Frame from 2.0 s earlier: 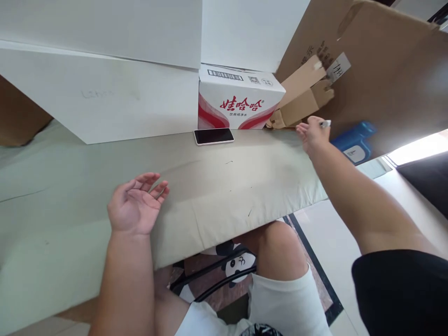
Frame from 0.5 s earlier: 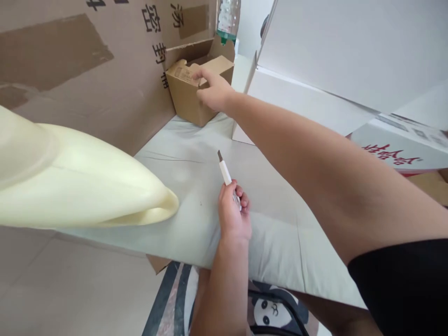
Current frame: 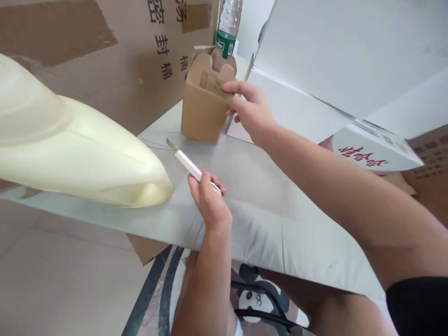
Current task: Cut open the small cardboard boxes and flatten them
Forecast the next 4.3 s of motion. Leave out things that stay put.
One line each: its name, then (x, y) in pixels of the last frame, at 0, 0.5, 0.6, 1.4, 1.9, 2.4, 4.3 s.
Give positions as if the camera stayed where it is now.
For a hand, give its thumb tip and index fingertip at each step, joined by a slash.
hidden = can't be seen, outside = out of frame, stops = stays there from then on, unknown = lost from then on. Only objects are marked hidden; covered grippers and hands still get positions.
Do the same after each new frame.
white utility knife: (192, 168) (232, 159) (255, 159) (310, 168) (349, 175) (339, 176) (372, 226)
small brown cardboard box: (206, 101) (289, 196) (305, 207) (362, 246) (364, 238) (356, 238) (305, 193)
left hand: (208, 172)/(205, 176) (247, 168)/(247, 175) (265, 166)/(263, 175) unknown
right hand: (231, 103)/(221, 91) (358, 219)/(368, 208) (371, 251)/(380, 249) (413, 322)/(401, 289) (368, 266)/(385, 249) (390, 293)/(355, 243) (360, 212)/(348, 212)

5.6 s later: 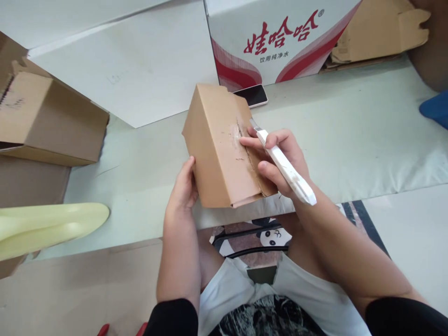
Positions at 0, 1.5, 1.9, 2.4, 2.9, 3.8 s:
white utility knife: (283, 165) (311, 170) (291, 178) (282, 176) (278, 175) (294, 175)
small brown cardboard box: (224, 147) (239, 165) (232, 165) stops
left hand: (193, 154)/(206, 156) (225, 180)/(232, 156) (222, 182)/(231, 160) stops
right hand: (256, 166)/(264, 151) (252, 147)/(251, 140) (244, 161)/(245, 156) (239, 161)/(242, 157) (237, 161)/(239, 156) (245, 162)/(245, 160)

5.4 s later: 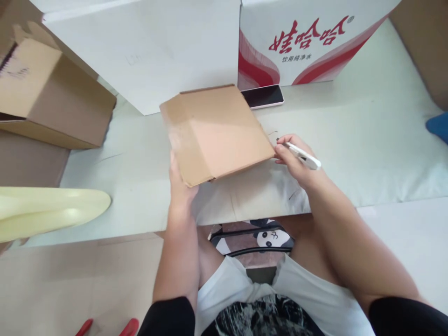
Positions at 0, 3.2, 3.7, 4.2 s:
white utility knife: (301, 155) hidden (324, 144) (305, 153)
small brown cardboard box: (216, 133) hidden (263, 197) (225, 163)

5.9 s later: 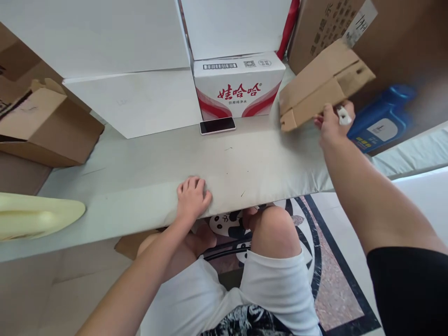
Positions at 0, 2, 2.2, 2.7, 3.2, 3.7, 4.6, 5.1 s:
white utility knife: hidden (234, 181) (243, 167) (239, 175) (241, 163) (235, 165) (233, 169) (230, 170)
small brown cardboard box: (50, 126) (143, 171) (186, 160) (182, 177) (187, 168) (186, 168) (172, 159) (194, 160)
left hand: (206, 191)/(205, 186) (92, 170)/(83, 175) (142, 170)/(140, 172) (144, 195)/(147, 198) (161, 186)/(166, 175) (162, 179)/(146, 158) (114, 171)/(129, 170) (170, 177)/(183, 192)

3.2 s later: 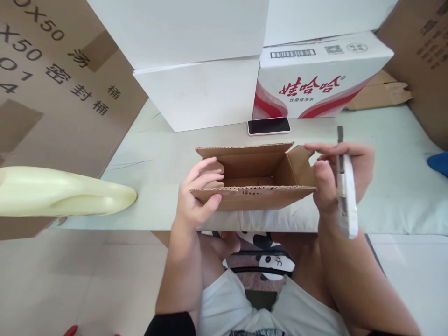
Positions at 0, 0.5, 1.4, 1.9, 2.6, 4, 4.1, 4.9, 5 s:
white utility knife: (345, 189) (319, 183) (298, 182) (320, 193) (342, 196) (325, 198) (357, 200) (290, 179) (303, 174)
small brown cardboard box: (253, 177) (246, 174) (223, 158) (253, 164) (258, 178) (257, 180) (257, 180) (225, 161) (225, 161)
left hand: (222, 193)/(225, 179) (221, 183)/(205, 156) (169, 164)/(180, 164) (223, 179)/(228, 195) (247, 191)/(249, 171) (247, 190)/(255, 176) (246, 190)/(253, 175) unknown
right hand: (313, 162)/(324, 156) (283, 171)/(304, 158) (272, 170)/(274, 168) (285, 183)/(292, 170) (295, 168)/(288, 158) (276, 186)/(278, 191) (290, 185)/(294, 191) (269, 167)/(271, 171) (275, 166)/(280, 165)

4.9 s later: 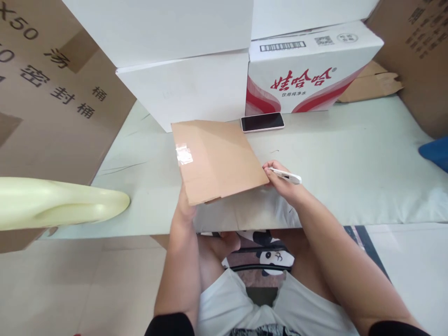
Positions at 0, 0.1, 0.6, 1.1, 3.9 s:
white utility knife: (285, 175) (297, 171) (297, 177) (295, 172) (297, 173)
small brown cardboard box: (218, 161) (218, 161) (228, 161) (246, 145) (228, 190)
right hand: (263, 165)/(266, 169) (269, 163)/(274, 162) (263, 178)/(277, 161) (272, 163)/(295, 157) (269, 174)/(279, 165)

